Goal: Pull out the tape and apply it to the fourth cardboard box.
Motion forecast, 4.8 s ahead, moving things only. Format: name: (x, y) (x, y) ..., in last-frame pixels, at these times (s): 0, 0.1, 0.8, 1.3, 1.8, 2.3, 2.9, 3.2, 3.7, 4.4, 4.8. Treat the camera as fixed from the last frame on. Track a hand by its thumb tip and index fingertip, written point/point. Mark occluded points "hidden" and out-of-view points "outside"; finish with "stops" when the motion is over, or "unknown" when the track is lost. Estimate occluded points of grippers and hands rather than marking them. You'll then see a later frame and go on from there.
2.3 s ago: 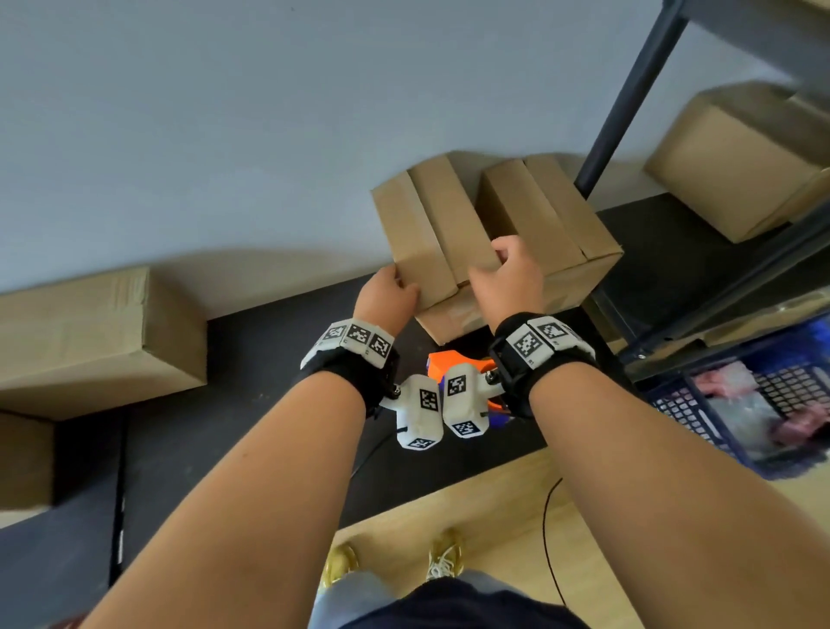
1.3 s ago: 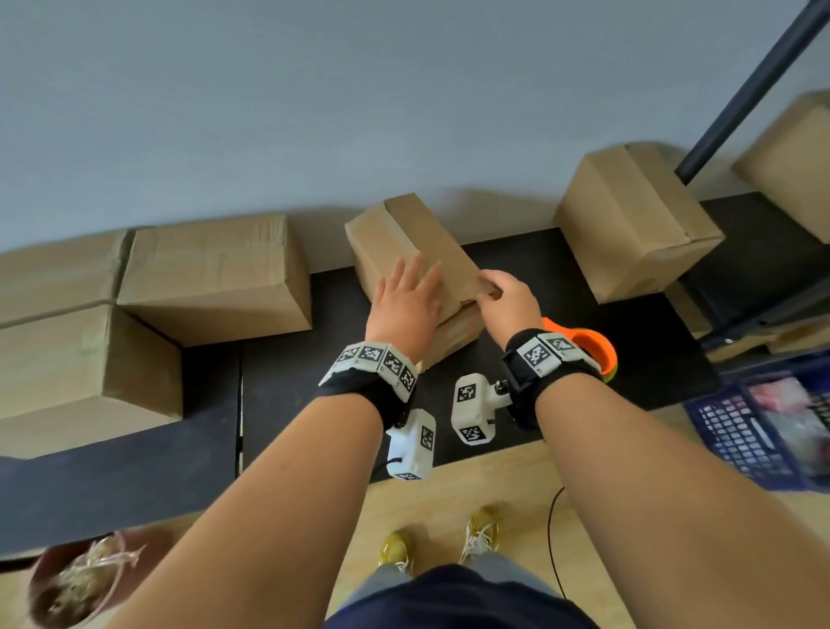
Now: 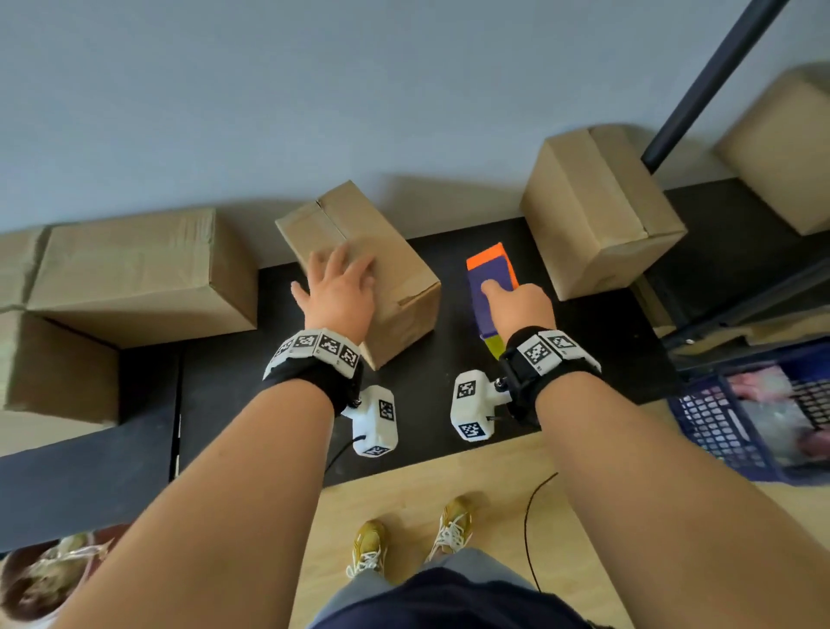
small brown cardboard box: (361, 267) (362, 269) (376, 293) (372, 295) (372, 295) (372, 295) (372, 295) (372, 295) (372, 295) (368, 293) (364, 294)
orange and purple tape dispenser: (494, 296) (494, 275) (430, 250) (380, 254) (381, 254) (383, 253) (400, 257) (395, 261) stops
left hand: (366, 274)/(372, 254) (368, 275)/(372, 253) (360, 277)/(361, 268) (324, 221)/(337, 249) (343, 238)/(347, 252) (347, 232)/(343, 242) (294, 194)/(297, 213) (312, 213)/(304, 220) (323, 243)/(320, 250) (326, 235)/(340, 232) (322, 253)/(342, 225)
right hand: (490, 281)/(500, 307) (489, 260)/(498, 288) (420, 217)/(442, 248) (370, 232)/(403, 264) (373, 234)/(394, 259) (376, 232)/(401, 262) (389, 242)/(415, 260) (382, 244)/(415, 257) (384, 243)/(416, 257) (380, 241)/(407, 251) (374, 242)/(407, 251)

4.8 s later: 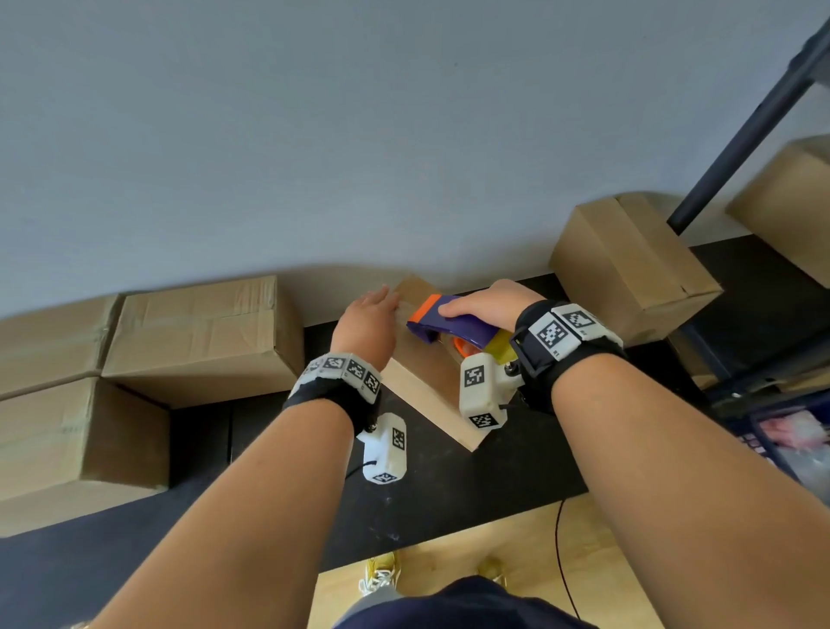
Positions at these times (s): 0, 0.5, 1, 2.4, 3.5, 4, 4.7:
small brown cardboard box: (428, 358) (436, 364) (436, 348) (438, 348) (455, 351) stops
orange and purple tape dispenser: (458, 327) (467, 337) (508, 362) (539, 404) (548, 423) (566, 464) (548, 440)
left hand: (380, 317)/(397, 290) (391, 327)/(401, 298) (388, 306)/(395, 281) (459, 339)/(460, 311) (470, 341)/(469, 311) (478, 344)/(469, 312) (494, 360)/(471, 319)
right hand: (439, 309)/(466, 315) (450, 316)/(465, 335) (493, 339)/(508, 351) (531, 382)/(546, 398) (544, 410)/(558, 425) (564, 458)/(573, 486) (543, 429)/(563, 450)

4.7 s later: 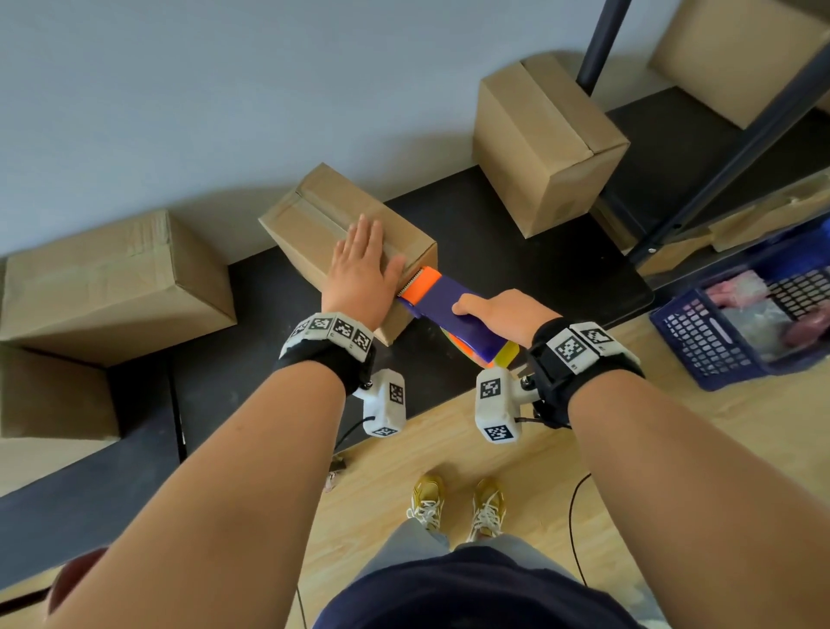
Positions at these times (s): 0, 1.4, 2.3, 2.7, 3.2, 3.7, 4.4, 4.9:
small brown cardboard box: (348, 246) (349, 249) (352, 242) (354, 238) (353, 241) (353, 286) (361, 280) (368, 281)
orange and purple tape dispenser: (458, 319) (455, 320) (456, 328) (455, 326) (484, 332) (486, 294) (499, 269) (494, 264)
left hand: (398, 252)/(372, 216) (399, 273)/(402, 248) (410, 273)/(405, 253) (408, 273)/(404, 253) (411, 276)/(402, 248) (380, 265)/(389, 238) (386, 262)/(372, 241) (427, 208)/(442, 238)
right hand: (450, 309)/(475, 326) (450, 312)/(474, 329) (434, 311)/(469, 322) (439, 305)/(452, 320) (465, 311)/(489, 330) (474, 266)/(505, 286) (486, 237)/(506, 270) (483, 237)/(502, 274)

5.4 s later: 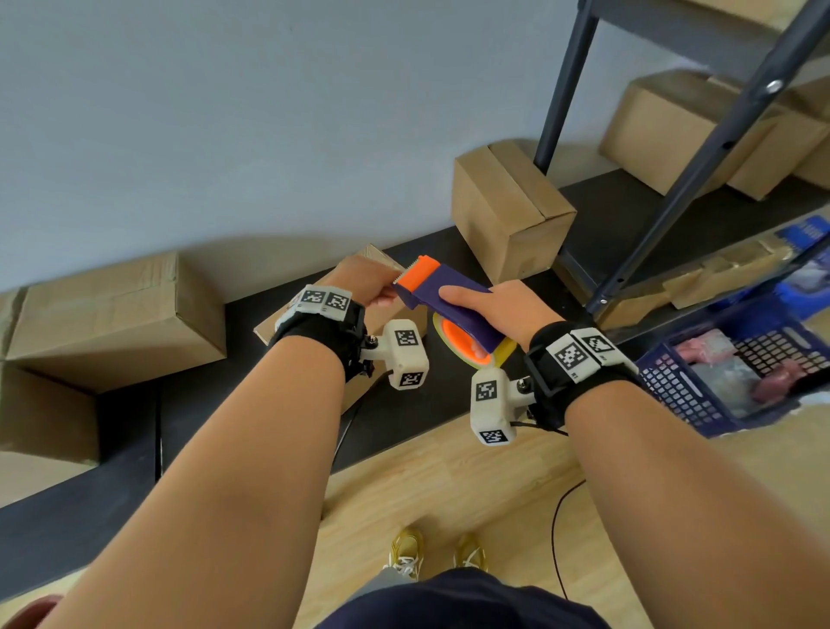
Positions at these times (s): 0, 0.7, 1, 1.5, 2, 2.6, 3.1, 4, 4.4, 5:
small brown cardboard box: (342, 322) (342, 322) (342, 322) (342, 322) (355, 308) (342, 303) (354, 309) stops
orange and purple tape dispenser: (455, 309) (482, 314) (463, 295) (444, 281) (443, 285) (457, 298) (488, 333) (476, 337) (488, 348) (473, 331)
left hand: (396, 277)/(399, 279) (370, 231)/(366, 245) (363, 221)/(359, 236) (362, 233)/(357, 250) (346, 232)/(347, 235) (390, 255)/(386, 262) (405, 267)/(384, 253) (423, 278)/(384, 252) stops
right hand: (441, 286)/(463, 315) (465, 290)/(492, 308) (448, 270)/(478, 290) (428, 258)/(463, 273) (429, 265)/(463, 280) (441, 277)/(470, 294) (471, 311)/(501, 326) (463, 316)/(495, 332) (476, 330)/(501, 357) (460, 314)/(486, 328)

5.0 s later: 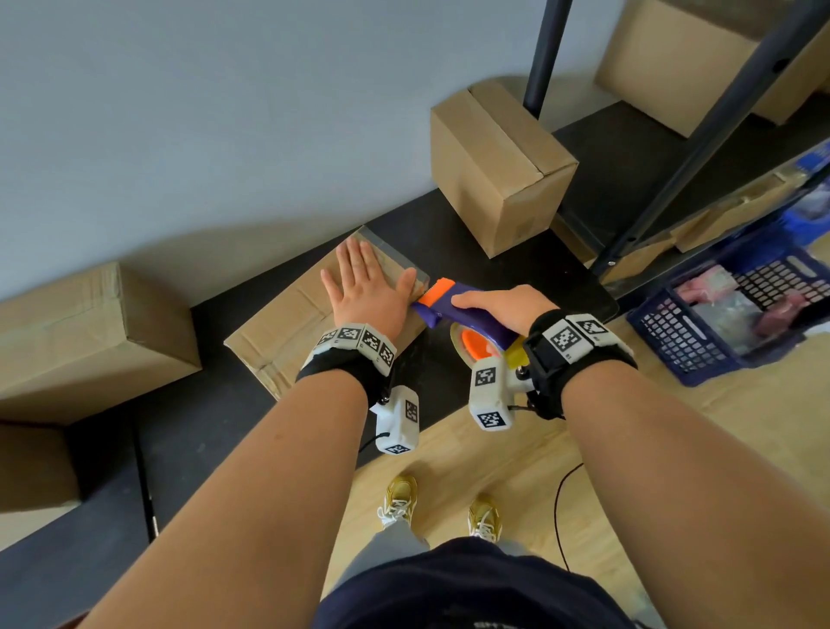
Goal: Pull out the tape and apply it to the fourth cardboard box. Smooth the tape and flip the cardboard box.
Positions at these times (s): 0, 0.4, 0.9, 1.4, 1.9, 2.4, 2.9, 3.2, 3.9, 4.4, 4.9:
small brown cardboard box: (327, 316) (327, 317) (326, 315) (324, 310) (326, 312) (355, 344) (360, 348) (359, 348) (360, 348) (359, 351) (351, 318)
orange and purple tape dispenser: (471, 320) (477, 337) (492, 321) (476, 303) (459, 316) stops
left hand: (409, 268)/(360, 242) (407, 268)/(360, 242) (425, 287)/(362, 241) (411, 267)/(360, 239) (351, 251)/(348, 234) (326, 275)/(317, 271) (332, 284)/(327, 271) (324, 279)/(319, 241) (330, 279)/(340, 263) (331, 280)/(338, 261) (281, 283)/(274, 278)
right hand: (454, 302)/(485, 313) (461, 316)/(474, 335) (483, 308)/(501, 319) (461, 325)/(477, 325) (443, 287)/(443, 298) (398, 275)/(403, 270) (402, 273)/(399, 267) (404, 272)/(394, 238) (402, 271)/(383, 258) (403, 274)/(387, 265) (408, 267)/(420, 260)

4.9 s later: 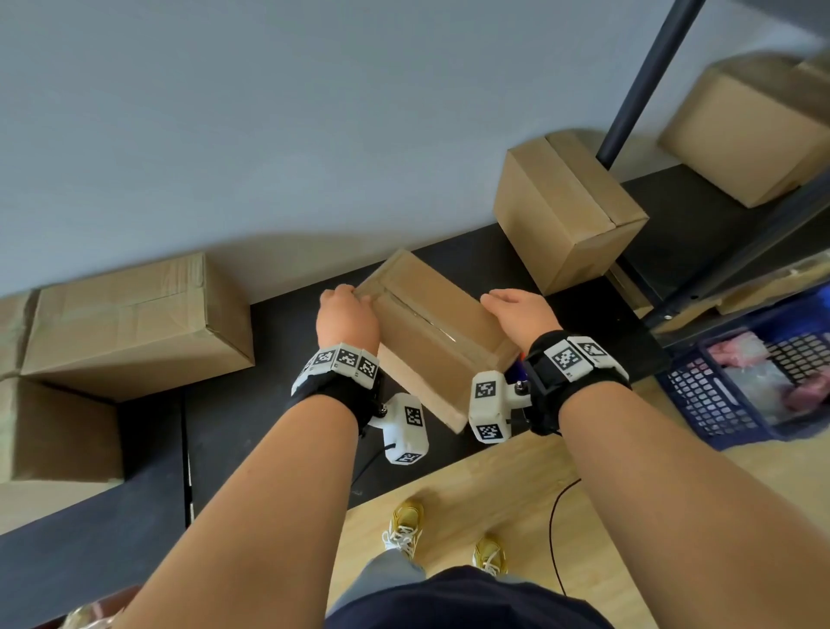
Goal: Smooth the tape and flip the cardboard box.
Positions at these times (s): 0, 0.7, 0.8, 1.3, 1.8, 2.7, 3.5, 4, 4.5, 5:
small brown cardboard box: (431, 337) (410, 316) (412, 316) (421, 308) (421, 325) (436, 328) (436, 328) (436, 328) (440, 321) (424, 311)
orange and purple tape dispenser: (518, 349) (518, 349) (518, 349) (532, 342) (539, 338) (590, 318) (570, 322) (550, 327) (548, 326) (540, 324)
left hand: (359, 294)/(349, 288) (469, 321)/(451, 282) (469, 314)/(450, 280) (470, 303)/(449, 274) (469, 304)/(443, 280) (516, 284)/(527, 292) (432, 216)/(432, 231) (429, 236)/(426, 256) (417, 252)/(415, 247) (470, 266)/(444, 252)
right hand: (483, 295)/(490, 290) (471, 315)/(472, 293) (501, 304)/(506, 303) (506, 369)/(528, 365) (543, 327)/(543, 346) (593, 291)/(585, 322) (569, 295)/(582, 325) (545, 301)/(559, 324) (543, 301)/(558, 327) (538, 297)/(555, 325)

